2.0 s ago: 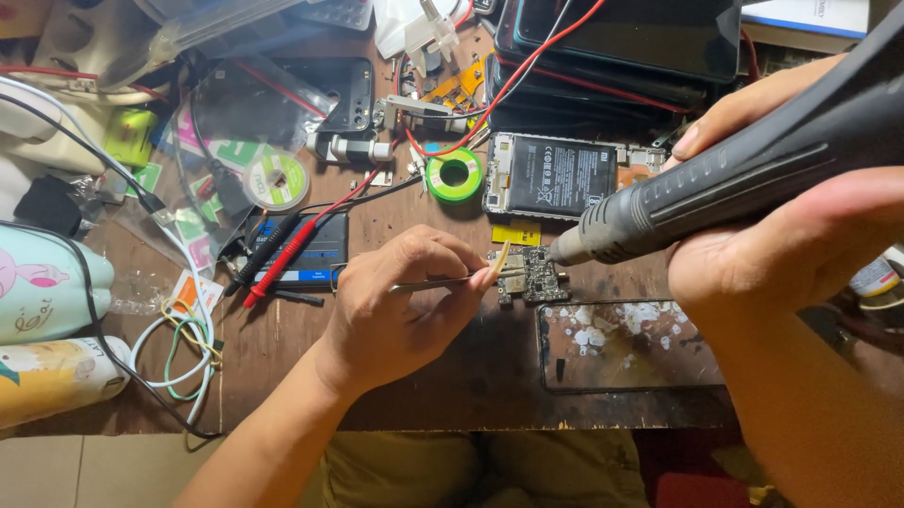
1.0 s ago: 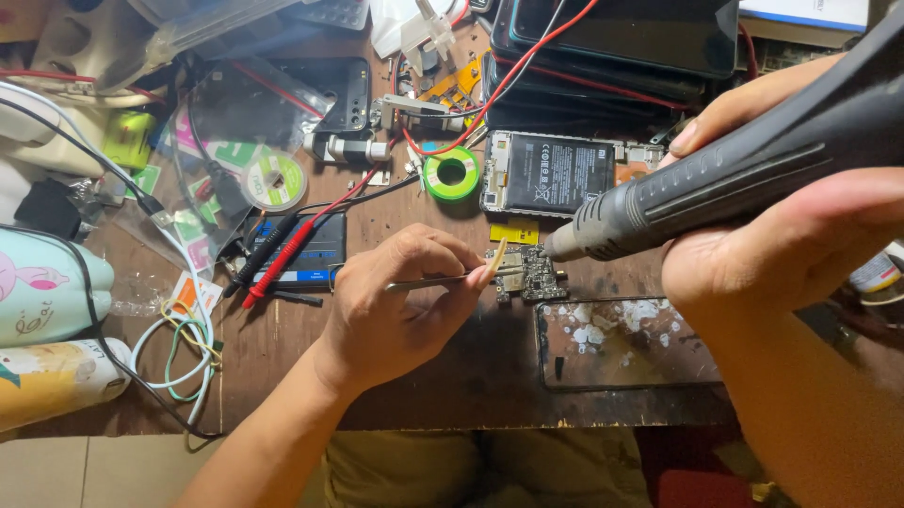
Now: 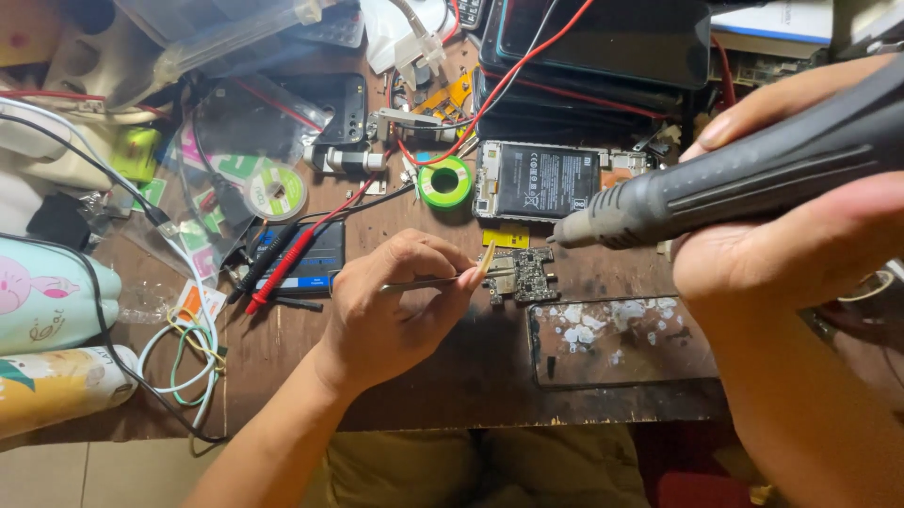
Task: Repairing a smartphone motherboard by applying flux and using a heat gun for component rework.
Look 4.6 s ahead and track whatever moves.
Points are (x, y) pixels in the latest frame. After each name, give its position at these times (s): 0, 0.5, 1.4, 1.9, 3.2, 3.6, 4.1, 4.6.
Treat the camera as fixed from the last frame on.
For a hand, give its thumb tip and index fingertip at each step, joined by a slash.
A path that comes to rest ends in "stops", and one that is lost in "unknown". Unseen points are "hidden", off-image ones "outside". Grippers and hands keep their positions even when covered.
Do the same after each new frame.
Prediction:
black heat gun: (749, 172) (840, 199) (746, 139) (751, 156) (730, 152) (726, 153) stops
right hand: outside/(739, 158) outside/(790, 206) (830, 159)/(721, 151) (825, 181)/(653, 201) (791, 178)/(812, 81) (780, 191)/(850, 82) (762, 196)/(770, 124) (795, 199)/(647, 189)

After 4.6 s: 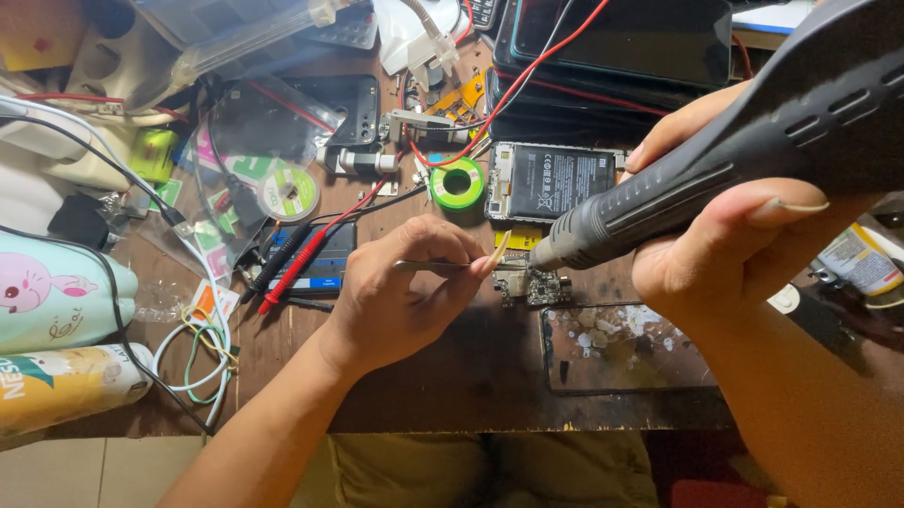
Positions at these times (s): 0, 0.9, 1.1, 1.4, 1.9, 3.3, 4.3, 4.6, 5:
black heat gun: (734, 155) (736, 150) (734, 152) (734, 150) (740, 148) (750, 152) (752, 145) stops
left hand: (485, 260)/(463, 264) (485, 262)/(464, 263) (485, 262)/(466, 263) (483, 263)/(465, 264) (485, 263)/(464, 264) (489, 268)/(463, 269) (495, 277)/(464, 273) stops
right hand: (809, 196)/(658, 187) (769, 192)/(859, 85) (768, 196)/(829, 89) (762, 196)/(827, 89) (788, 186)/(870, 88) (790, 187)/(850, 72) (817, 153)/(743, 174) (732, 254)/(664, 168) (790, 161)/(772, 126)

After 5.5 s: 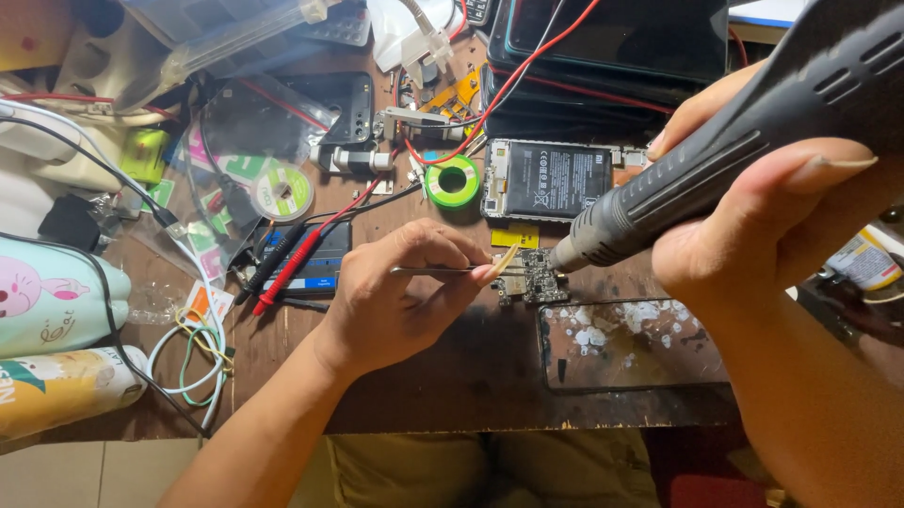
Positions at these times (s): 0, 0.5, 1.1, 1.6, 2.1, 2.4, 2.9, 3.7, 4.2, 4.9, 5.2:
right hand: (753, 140)/(697, 195) (823, 143)/(793, 121) (788, 162)/(842, 86) (804, 162)/(881, 71) (803, 161)/outside (822, 144)/(889, 46) (814, 147)/outside (813, 146)/(878, 46) (807, 153)/outside (822, 145)/(895, 40) (823, 152)/(893, 49)

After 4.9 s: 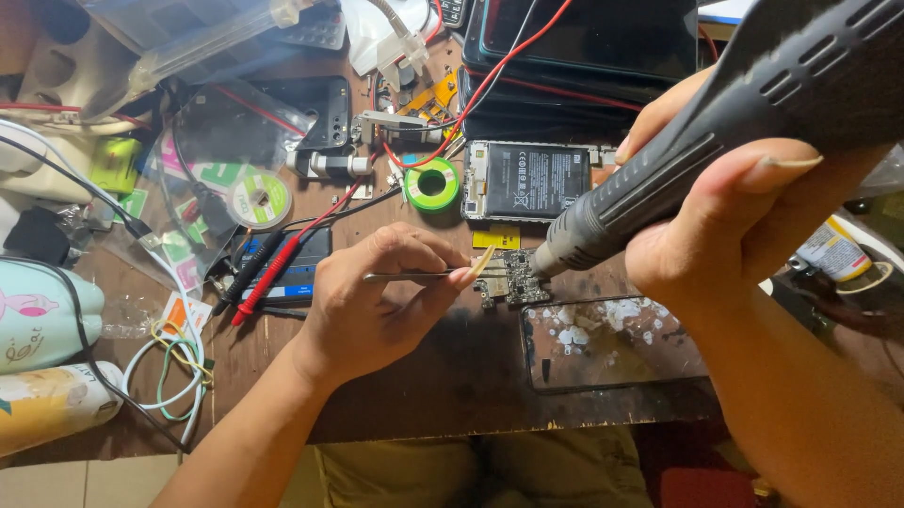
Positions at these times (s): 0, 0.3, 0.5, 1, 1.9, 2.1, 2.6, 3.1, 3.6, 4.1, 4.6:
right hand: (782, 142)/(847, 38) (783, 149)/(846, 47) (781, 147)/(848, 53) (769, 152)/(853, 56) (750, 179)/(847, 63) (743, 183)/(813, 78) (746, 176)/(834, 68) (745, 169)/(830, 58) (728, 183)/(799, 70) (740, 180)/(814, 66) (735, 173)/(811, 68)

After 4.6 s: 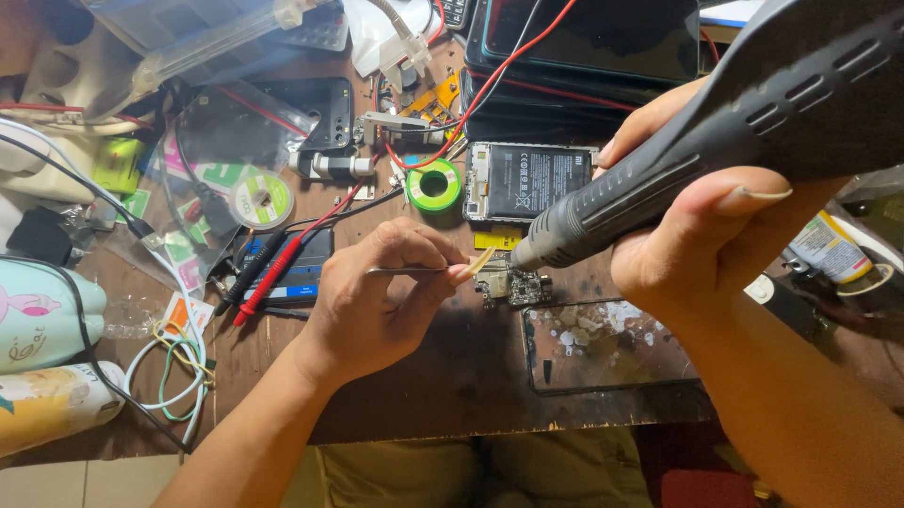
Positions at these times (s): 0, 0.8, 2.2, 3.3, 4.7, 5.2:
right hand: (738, 175)/(813, 71) (745, 177)/(821, 57) (733, 169)/(845, 93) (754, 182)/(811, 73) (758, 175)/(831, 65) (769, 163)/(714, 114)

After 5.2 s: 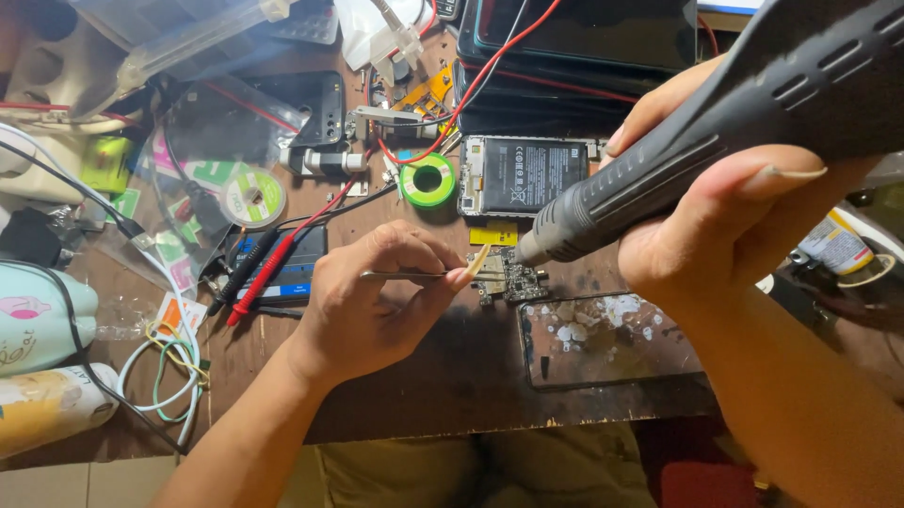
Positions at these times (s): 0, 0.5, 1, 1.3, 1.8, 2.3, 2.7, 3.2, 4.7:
right hand: (771, 155)/(713, 104) (775, 151)/(800, 69) (765, 158)/(857, 49) (787, 138)/(829, 48) (785, 146)/(815, 54) (754, 178)/(812, 57) (748, 161)/(783, 75) (747, 163)/(818, 55) (770, 156)/(837, 43)

